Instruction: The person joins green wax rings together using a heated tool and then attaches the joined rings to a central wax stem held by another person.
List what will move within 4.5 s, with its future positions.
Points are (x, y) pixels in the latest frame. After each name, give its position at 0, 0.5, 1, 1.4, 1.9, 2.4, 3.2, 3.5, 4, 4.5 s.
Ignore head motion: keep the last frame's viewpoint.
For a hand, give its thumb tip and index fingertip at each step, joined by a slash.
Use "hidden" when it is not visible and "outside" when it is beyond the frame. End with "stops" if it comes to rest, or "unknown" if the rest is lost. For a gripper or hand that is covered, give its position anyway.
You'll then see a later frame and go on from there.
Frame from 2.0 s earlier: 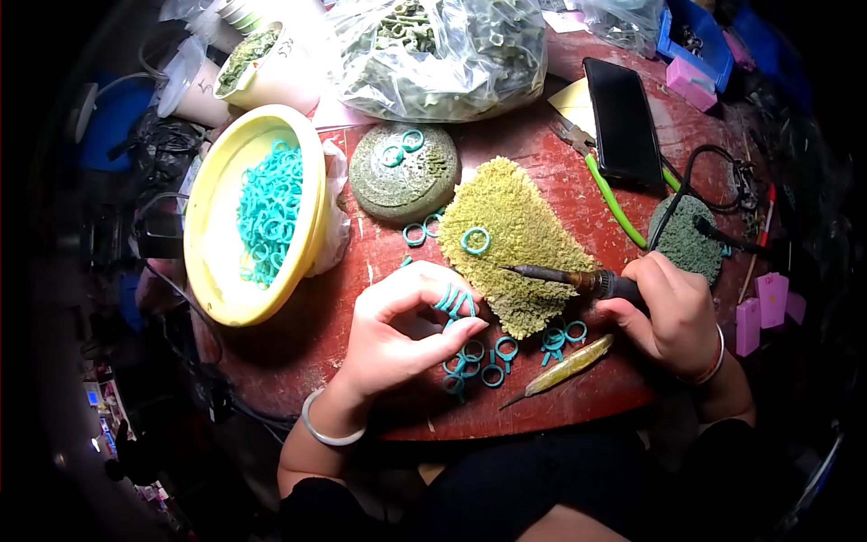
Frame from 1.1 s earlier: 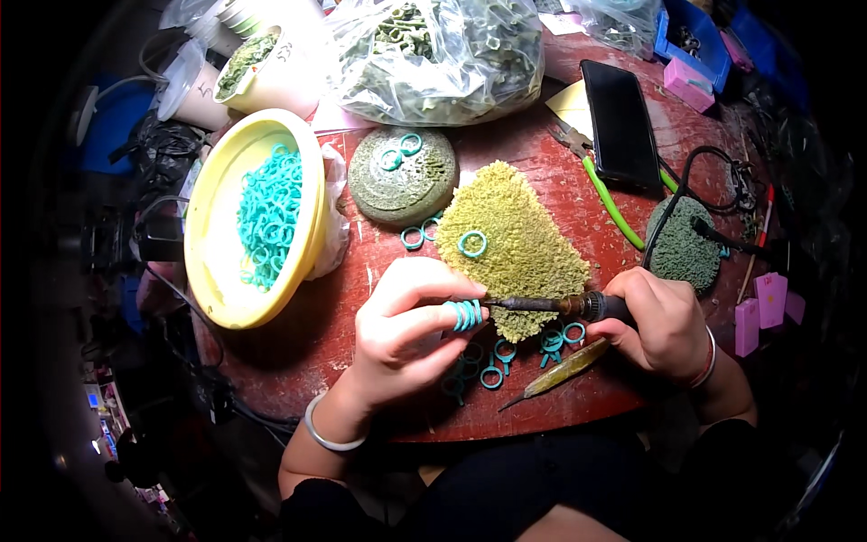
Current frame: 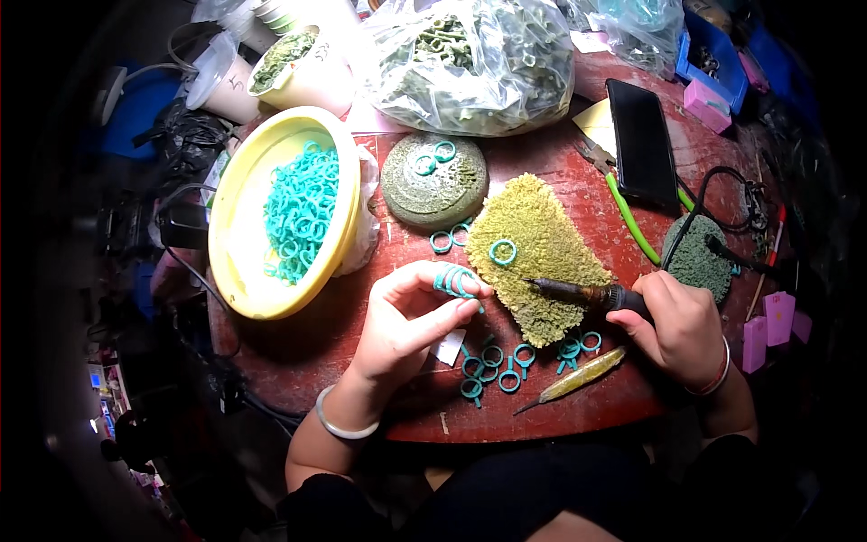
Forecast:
soldering iron with black handle: (607, 297) (607, 295) (612, 279) (616, 278) (616, 286) (613, 285) (607, 298) (601, 311) (606, 307) (612, 302)
green wax ring: (492, 356) (492, 356) (492, 356) hidden hidden hidden (504, 305) stops
left hand: (469, 316)/(469, 284) (239, 246)/(232, 237) (461, 305)/(455, 295) (487, 360)/(491, 343) (497, 366)/(488, 348) (514, 373)/(531, 356) (499, 327)/(500, 311) stops
right hand: (610, 318)/(640, 300) (611, 315)/(642, 301) (615, 301)/(646, 287) (618, 299)/(648, 286) (615, 308)/(642, 286) (615, 308)/(642, 286) (606, 321)/(635, 298) (600, 336)/(627, 304) unknown

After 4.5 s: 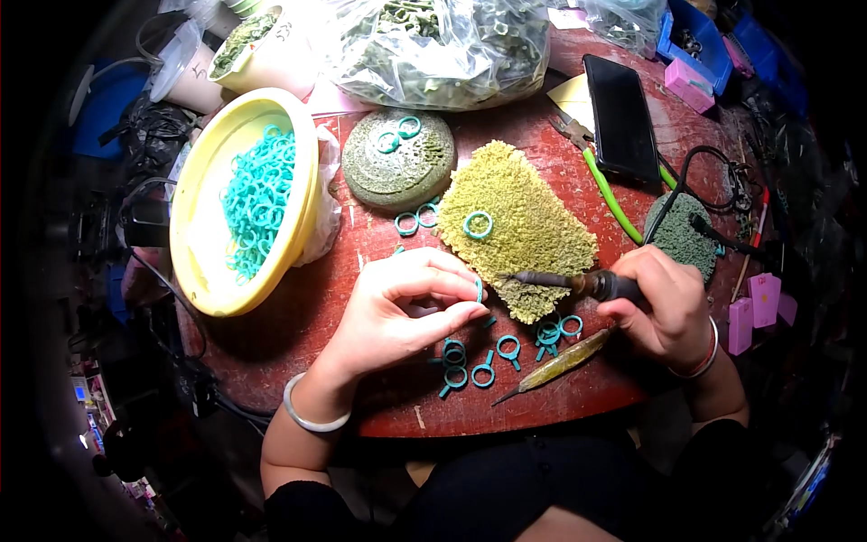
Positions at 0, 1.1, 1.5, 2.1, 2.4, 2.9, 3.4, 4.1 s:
soldering iron with black handle: (593, 285) (595, 284) (593, 288) (586, 295) (598, 271) (583, 301) (580, 302) (579, 276)
green wax ring: (478, 290) (478, 297) (478, 298) (476, 298) (477, 297) (477, 296) (478, 297) (501, 355)
left hand: (468, 317)/(473, 300) (470, 319)/(479, 300) (476, 319)/(480, 300) (469, 314)/(478, 299) (470, 312)/(482, 296) (469, 309)/(476, 295) (468, 311)/(476, 298) (487, 373)/(504, 357)
right hand: (590, 316)/(617, 280) (590, 316)/(618, 283) (593, 314)/(622, 285) (585, 322)/(614, 286) (596, 299)/(628, 275) (581, 326)/(611, 294) (578, 327)/(608, 295) (583, 300)/(619, 283)

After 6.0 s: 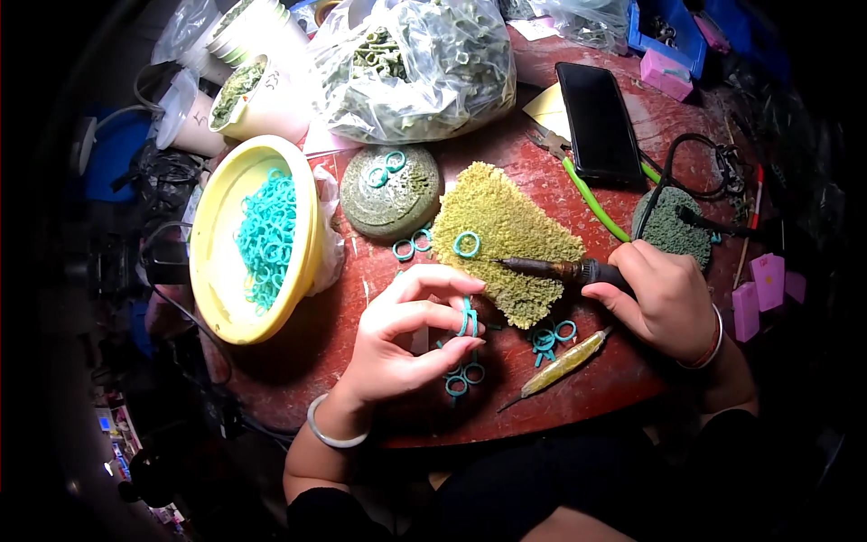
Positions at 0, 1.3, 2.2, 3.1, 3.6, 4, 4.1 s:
soldering iron with black handle: (585, 272) (580, 297) (573, 306) (589, 272) (580, 274) (572, 300) (572, 301)
green wax ring: (463, 320) (457, 308) (463, 309) (453, 300) (455, 303) stops
green wax ring: (474, 322) (468, 309) (474, 310) (465, 301) (466, 304) stops
left hand: (473, 345)/(473, 330) (466, 326)/(472, 314) (472, 329)/(474, 314) (459, 320)/(466, 310) (462, 321)/(469, 311) stops
right hand: (588, 293)/(620, 273) (578, 320)/(607, 289) (573, 329)/(600, 296) (593, 297)/(619, 281) (590, 296)/(610, 272) (576, 325)/(596, 291) (574, 326)/(595, 291)

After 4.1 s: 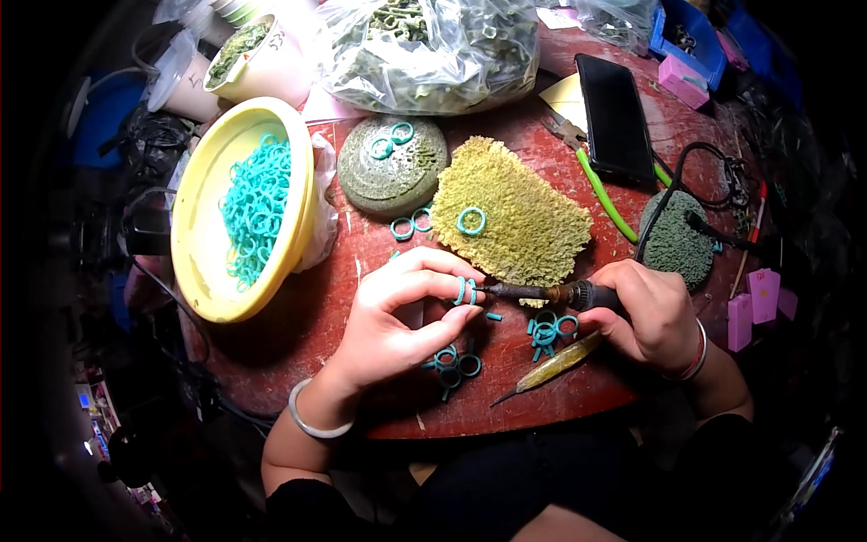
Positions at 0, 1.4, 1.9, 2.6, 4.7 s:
soldering iron with black handle: (576, 295) (553, 262) (593, 273) hidden (571, 301)
green wax ring: (461, 290) (415, 277) (461, 290) stops
green wax ring: (473, 291) (422, 281) (474, 291) stops
left hand: (466, 313)/(472, 298) (429, 290)/(433, 281) (472, 309)/(479, 291) (464, 315)/(468, 296) (467, 315)/(470, 297)
right hand: (575, 322)/(600, 288) (562, 286)/(597, 265) (595, 300)/(620, 274) unknown

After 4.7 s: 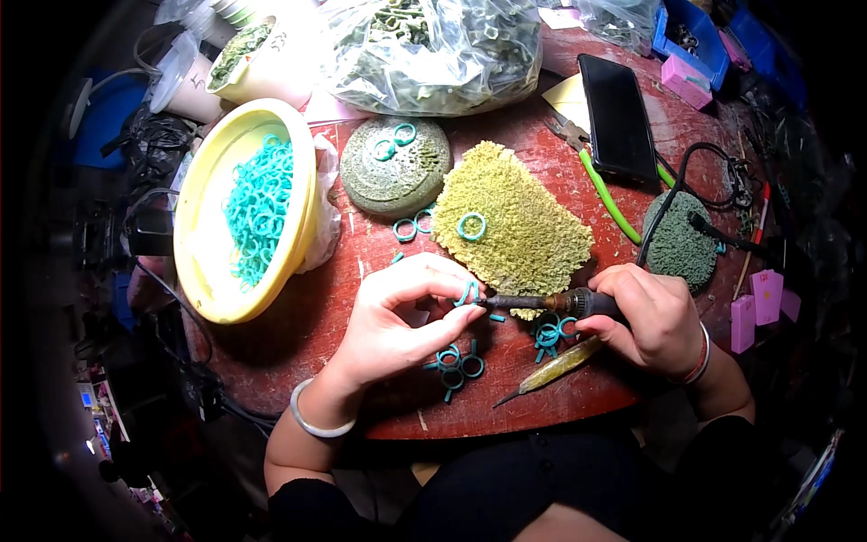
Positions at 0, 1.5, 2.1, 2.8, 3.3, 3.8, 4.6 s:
soldering iron with black handle: (574, 302) (596, 261) (610, 245) (575, 302) (582, 289) (588, 276) (575, 300)
green wax ring: (463, 294) hidden (437, 284) (448, 290) stops
green wax ring: (475, 293) hidden (449, 286) (460, 291) stops
green wax ring: (471, 366) (485, 354) (467, 290) (471, 291) stops
left hand: (470, 317)/(474, 298) (475, 383)/(468, 359) (462, 314)/(467, 293) (474, 318)/(478, 295) stops
right hand: (579, 327)/(604, 293) (601, 284)/(629, 267) (611, 270)/(638, 256) (579, 326)/(600, 289) unknown

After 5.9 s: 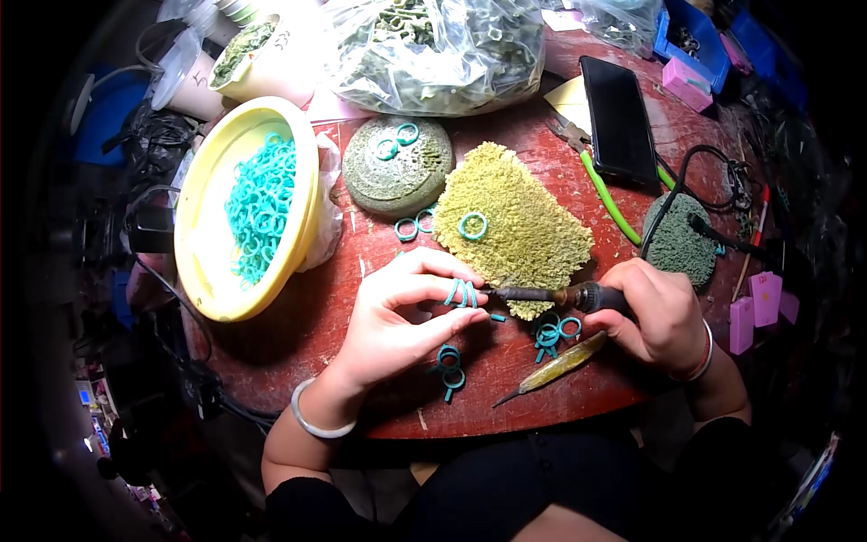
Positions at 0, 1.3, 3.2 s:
soldering iron with black handle: (580, 297) (579, 303) (595, 260)
green wax ring: (465, 294) (468, 297) (465, 324)
green wax ring: (473, 294) (476, 297) (471, 327)
left hand: (473, 320)/(478, 300) (476, 320)/(479, 305) (462, 346)/(455, 333)
right hand: (583, 321)/(608, 290) (582, 325)/(605, 292) (601, 284)/(627, 266)

